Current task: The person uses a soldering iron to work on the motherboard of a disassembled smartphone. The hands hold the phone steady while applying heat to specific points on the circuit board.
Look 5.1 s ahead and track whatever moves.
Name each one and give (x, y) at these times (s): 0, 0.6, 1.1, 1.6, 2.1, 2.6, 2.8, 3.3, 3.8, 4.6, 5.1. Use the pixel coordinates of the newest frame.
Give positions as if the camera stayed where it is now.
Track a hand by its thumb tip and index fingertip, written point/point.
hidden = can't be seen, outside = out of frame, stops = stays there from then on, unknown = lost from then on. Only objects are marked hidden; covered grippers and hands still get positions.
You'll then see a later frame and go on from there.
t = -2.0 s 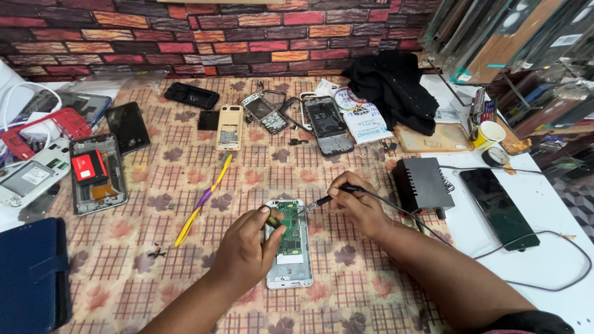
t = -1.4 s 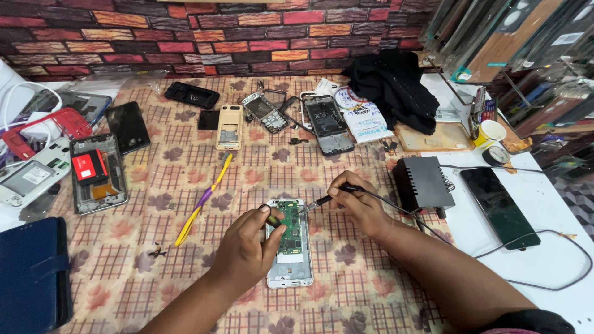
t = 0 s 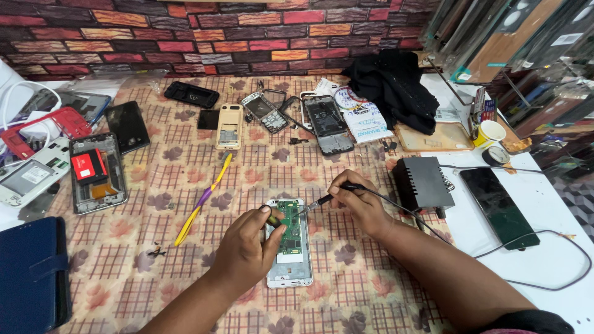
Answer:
black corded soldering iron: (329, 197) (329, 197) (327, 199) (323, 210) (328, 198) (329, 185) (331, 179) (331, 194) (329, 195) (323, 210) (329, 196)
right hand: (335, 190)/(334, 192) (337, 189)/(335, 191) (335, 192)/(333, 194) (327, 209)/(333, 209) (334, 193)/(334, 197) (338, 183)/(336, 178) (345, 170)/(336, 169) (342, 185)/(335, 189) (340, 187)/(334, 196) (327, 207)/(330, 205) (337, 188)/(334, 193)

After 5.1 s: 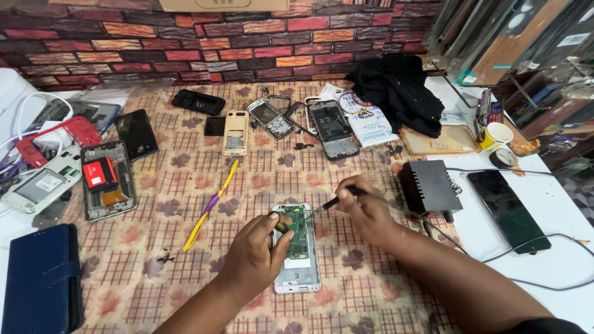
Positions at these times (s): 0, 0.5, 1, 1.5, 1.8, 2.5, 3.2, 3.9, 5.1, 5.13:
black corded soldering iron: (335, 201) (334, 197) (333, 203) (331, 206) (328, 210) (324, 219) (331, 203) (327, 211) stops
right hand: (342, 193)/(339, 198) (349, 187)/(342, 201) (341, 194)/(339, 195) (338, 199)/(337, 198) (335, 204)/(335, 204) (326, 219)/(334, 217) (339, 194)/(338, 195) (332, 205)/(332, 206) (335, 202)/(335, 199) (335, 203)/(335, 199)

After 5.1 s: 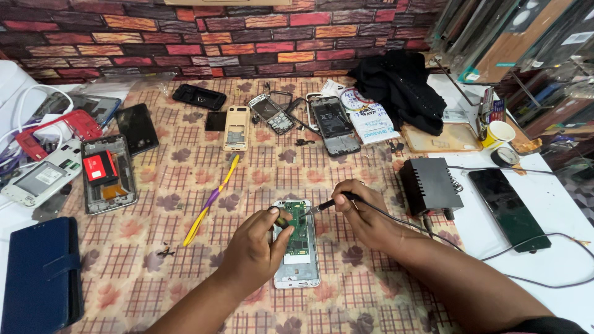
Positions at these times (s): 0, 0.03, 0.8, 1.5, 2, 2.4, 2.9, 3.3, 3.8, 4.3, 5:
black corded soldering iron: (329, 203) (330, 203) (323, 215) (330, 204) (328, 208) (321, 219) (332, 199) (331, 200) (329, 202) (323, 214) (332, 197)
right hand: (337, 199)/(336, 196) (337, 199)/(336, 196) (325, 218)/(331, 215) (338, 202)/(338, 198) (333, 205)/(333, 204) (320, 226)/(327, 224) (341, 193)/(339, 194) (338, 194)/(338, 192) (335, 197)/(334, 196) (324, 215)/(330, 212) (340, 189)/(339, 190)

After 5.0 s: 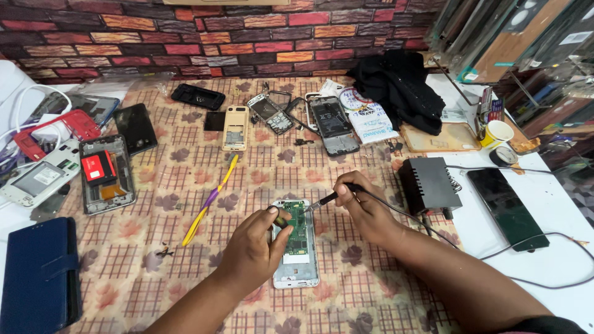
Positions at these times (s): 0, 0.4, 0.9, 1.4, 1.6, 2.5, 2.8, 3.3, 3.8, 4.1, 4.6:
black corded soldering iron: (331, 197) (331, 198) (329, 201) (326, 208) stops
right hand: (339, 188)/(338, 189) (337, 190)/(338, 190) (334, 197)/(335, 194) (328, 207)/(330, 204) (336, 201)/(336, 196) (332, 204)/(333, 202) stops

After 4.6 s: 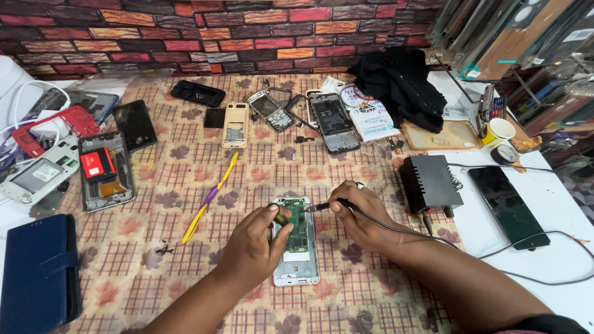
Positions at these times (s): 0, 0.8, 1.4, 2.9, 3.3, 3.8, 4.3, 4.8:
black corded soldering iron: (327, 205) (320, 216) (328, 201) (320, 215) (332, 194) (331, 196) (329, 197) (323, 209)
right hand: (331, 205)/(333, 202) (324, 224)/(329, 219) (335, 198)/(337, 193) (323, 222)/(329, 219) (340, 186)/(340, 187) (338, 188)/(338, 187) (336, 190)/(336, 190) (330, 210)/(334, 208)

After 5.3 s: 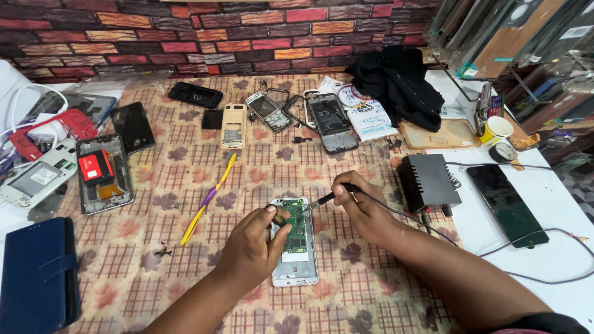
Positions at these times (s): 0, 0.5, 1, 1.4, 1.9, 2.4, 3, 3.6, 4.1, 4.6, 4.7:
black corded soldering iron: (329, 197) (329, 197) (328, 198) (329, 197) (328, 198) (329, 198) (329, 198) (328, 198) (328, 199) (318, 219) (317, 222)
right hand: (336, 189)/(336, 189) (335, 190)/(335, 190) (335, 191)/(334, 192) (337, 189)/(337, 188) (335, 190)/(335, 191) (335, 191)/(335, 191) (334, 192)/(334, 192) (335, 191)/(334, 192) (335, 192)/(335, 192) (319, 229)/(325, 225) (317, 235)/(321, 228)

